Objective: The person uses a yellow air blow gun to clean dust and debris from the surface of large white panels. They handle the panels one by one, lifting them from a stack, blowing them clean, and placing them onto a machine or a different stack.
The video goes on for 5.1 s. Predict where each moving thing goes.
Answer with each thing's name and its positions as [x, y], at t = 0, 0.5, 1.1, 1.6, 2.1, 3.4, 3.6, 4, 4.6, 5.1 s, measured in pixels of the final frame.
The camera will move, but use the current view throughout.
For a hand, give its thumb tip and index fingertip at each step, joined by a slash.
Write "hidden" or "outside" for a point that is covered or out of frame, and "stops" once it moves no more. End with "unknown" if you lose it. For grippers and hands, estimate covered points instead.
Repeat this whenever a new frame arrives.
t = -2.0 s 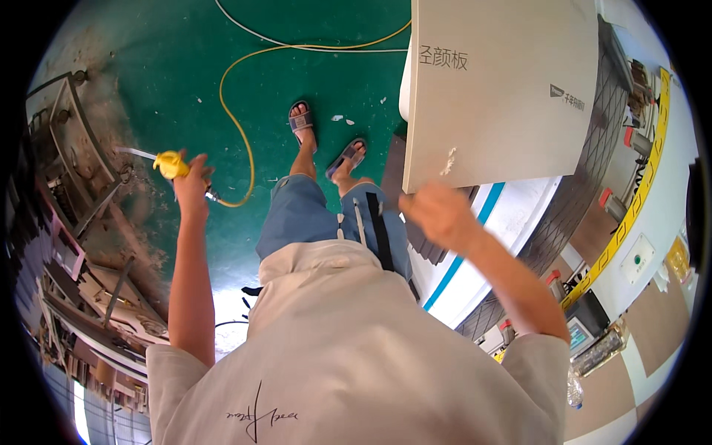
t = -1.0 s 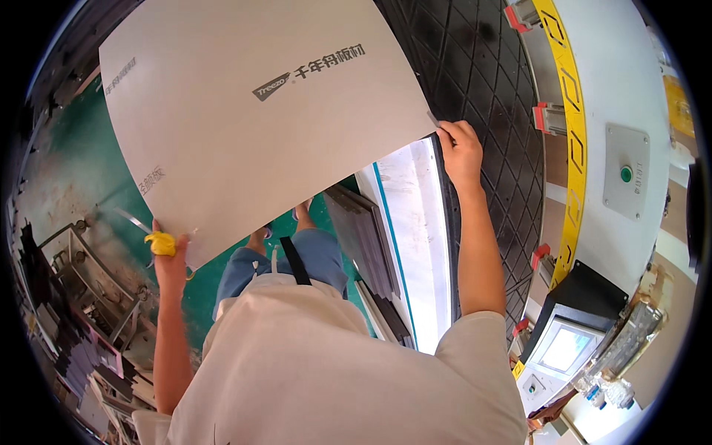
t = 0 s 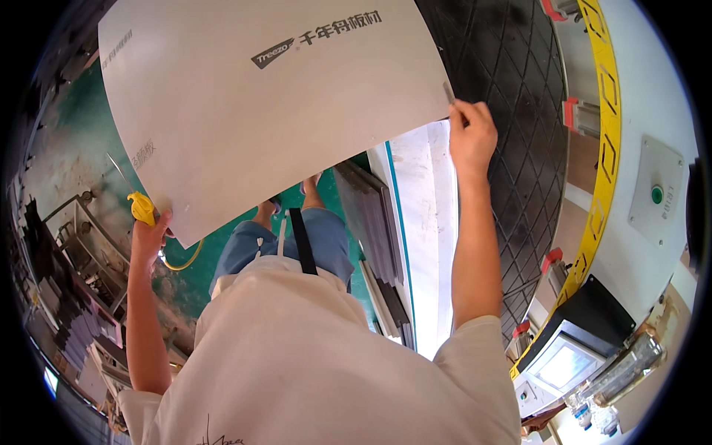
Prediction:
yellow air blow gun: [142, 208] [141, 200] [133, 160] [139, 155] [144, 148] [127, 175] [127, 177] [138, 174] [120, 236] [122, 250]
large white panel: [261, 83] [257, 84] [244, 100] [240, 103] [236, 99] [257, 76] [250, 77] [239, 88] [229, 74] [229, 74]
small metal scraper blade: [449, 93] [408, 104] [210, 210] [293, 157] [238, 191] [485, 95] [448, 92] [404, 100] [194, 241] [417, 145]
left hand: [167, 211]/[164, 217] [164, 205]/[160, 209] [157, 172]/[154, 179] [161, 167]/[162, 175] [163, 165]/[165, 177] [151, 172]/[151, 185] [151, 174]/[151, 190] [157, 183]/[158, 191] [115, 242]/[100, 222] [122, 254]/[112, 252]
right hand: [447, 112]/[447, 113] [405, 128]/[404, 127] [226, 226]/[222, 223] [298, 178]/[301, 177] [240, 211]/[242, 208] [487, 108]/[488, 107] [459, 105]/[460, 101] [408, 117]/[410, 113] [200, 256]/[202, 252] [401, 159]/[412, 154]

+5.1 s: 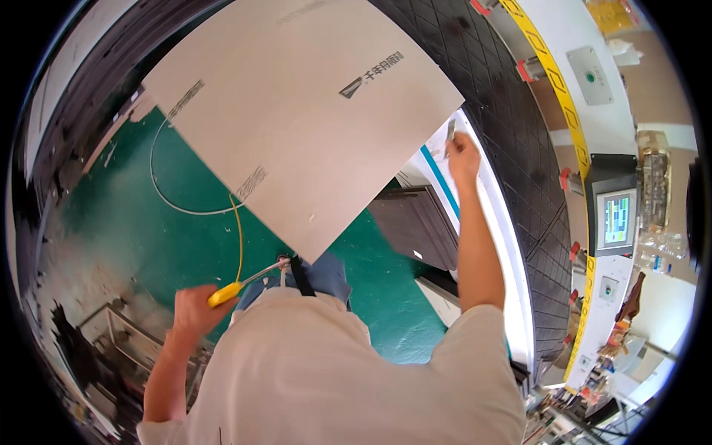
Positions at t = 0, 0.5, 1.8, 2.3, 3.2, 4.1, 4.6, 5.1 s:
yellow air blow gun: [226, 294] [138, 198] outside [389, 145] [287, 41] [196, 262] [250, 327] [207, 300]
large white panel: [306, 111] [301, 107] [308, 87] [308, 87] [308, 87] [300, 88] [310, 78] [219, 102]
small metal scraper blade: [451, 130] [444, 101] [545, 104] [628, 90] hidden hidden hidden hidden
left hand: [226, 298]/[212, 299] [153, 211]/[142, 217] [217, 5]/[204, 17] [379, 151]/[361, 142] [208, 58]/[219, 58] [197, 127]/[222, 113] [227, 138]/[257, 126] [103, 151]/[140, 137]
right hand: [445, 143]/[449, 137] [451, 110]/[449, 109] [534, 104]/[534, 109] [631, 103]/[634, 101] [265, 56]/[296, 41] [186, 277]/[208, 266] [227, 318]/[232, 312] [200, 318]/[207, 298]

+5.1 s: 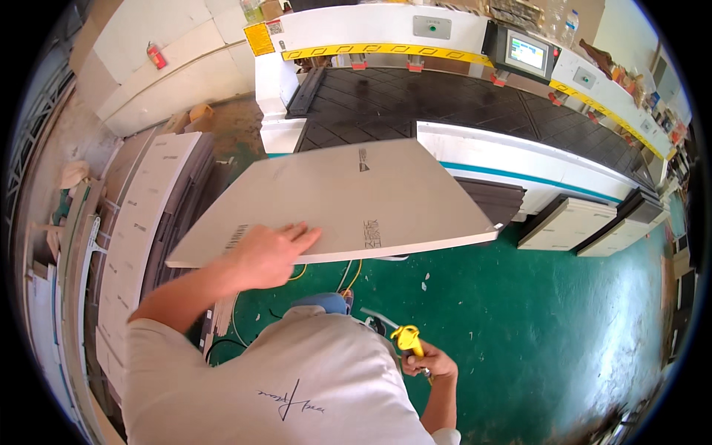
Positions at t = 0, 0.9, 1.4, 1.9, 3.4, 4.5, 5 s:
yellow air blow gun: [408, 339] [433, 297] [448, 262] [448, 191] [342, 233] [252, 253] [256, 247]
large white panel: [334, 200] [343, 113] [363, 186] [358, 203] [360, 189] stops
small metal scraper blade: hidden hidden hidden hidden hidden [461, 10] [424, 61]
left hand: [286, 256]/[314, 227] [323, 21]/[312, 21] [348, 97]/[341, 102] [355, 142]/[350, 129] [251, 256]/[239, 252] [263, 257]/[255, 262] [271, 242]/[266, 256]
right hand: [413, 355]/[406, 341] [428, 304]/[428, 301] [432, 269]/[440, 272] [428, 203]/[432, 204] [352, 242]/[352, 240] [468, 22]/[465, 11] [435, 55]/[437, 56]

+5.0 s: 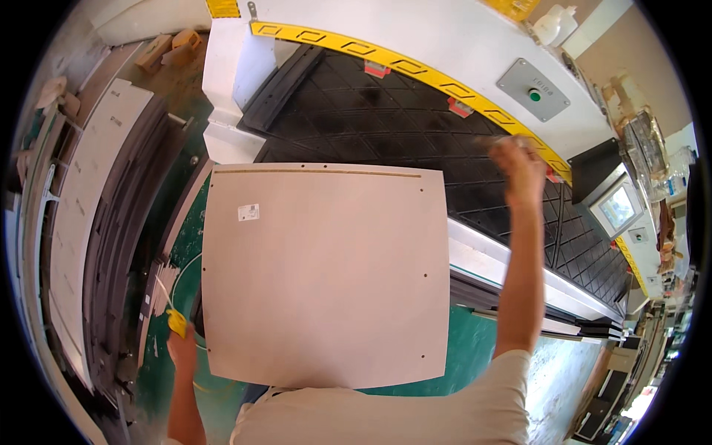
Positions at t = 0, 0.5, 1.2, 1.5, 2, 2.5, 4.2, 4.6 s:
yellow air blow gun: [177, 323] [175, 302] [195, 296] [207, 294] [209, 293] [195, 284] outside outside
small metal scraper blade: [483, 141] [381, 171] [334, 166] [227, 157] [223, 157] [205, 297] hidden [234, 368]
left hand: [192, 323]/[188, 329] [186, 297]/[184, 303] [202, 298]/[202, 307] [213, 300]/[211, 305] [212, 298]/[209, 297] [200, 292]/[201, 297] [338, 444]/[341, 443] [342, 443]/[343, 439]
right hand: [507, 140]/[508, 140] [393, 181]/[394, 179] [348, 165]/[352, 165] [238, 158]/[243, 157] [231, 156]/[233, 156] [222, 286]/[216, 286] [342, 370]/[333, 374] [240, 366]/[238, 365]

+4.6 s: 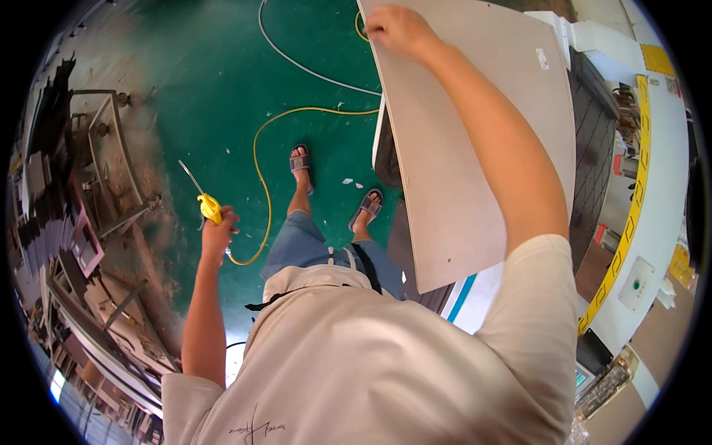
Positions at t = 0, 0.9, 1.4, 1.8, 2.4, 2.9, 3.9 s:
yellow air blow gun: [210, 208] [335, 213] [377, 232] [376, 233] [377, 234] [350, 230] [355, 290]
large white panel: [478, 133] [478, 133] [469, 135] [456, 130] [448, 139] [470, 124] [470, 124]
small metal scraper blade: [365, 30] [436, 263] [567, 209] [564, 205] [554, 211] [408, 278] [476, 261]
left hand: [230, 215]/[232, 213] [352, 226]/[347, 226] [396, 240]/[386, 242] [394, 241]/[383, 246] [394, 241]/[384, 246] [365, 245]/[353, 242] [355, 306]/[325, 295]
right hand: [369, 38]/[366, 35] [438, 279]/[439, 273] [566, 217]/[565, 218] [567, 213]/[568, 212] [556, 219]/[556, 218] [403, 294]/[402, 293] [466, 265]/[464, 264]

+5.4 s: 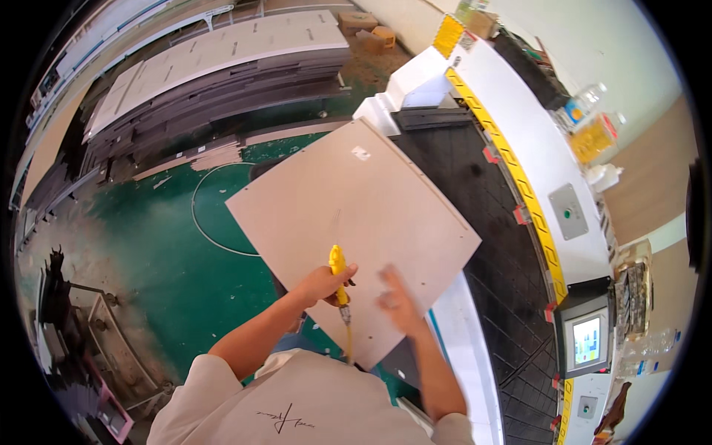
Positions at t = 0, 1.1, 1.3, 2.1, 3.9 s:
yellow air blow gun: [337, 265] [327, 223] [423, 240] [350, 418] [515, 310]
large white panel: [358, 228] [359, 231] [361, 235] [358, 232] [391, 168]
left hand: [355, 265]/[346, 286] [224, 221]/[221, 220] [251, 250]/[254, 247] [263, 242]/[289, 236] [173, 69]/[158, 45]
right hand: [374, 302]/[385, 270] [331, 238]/[333, 247] [411, 247]/[408, 255] [339, 433]/[332, 434] [516, 293]/[517, 273]

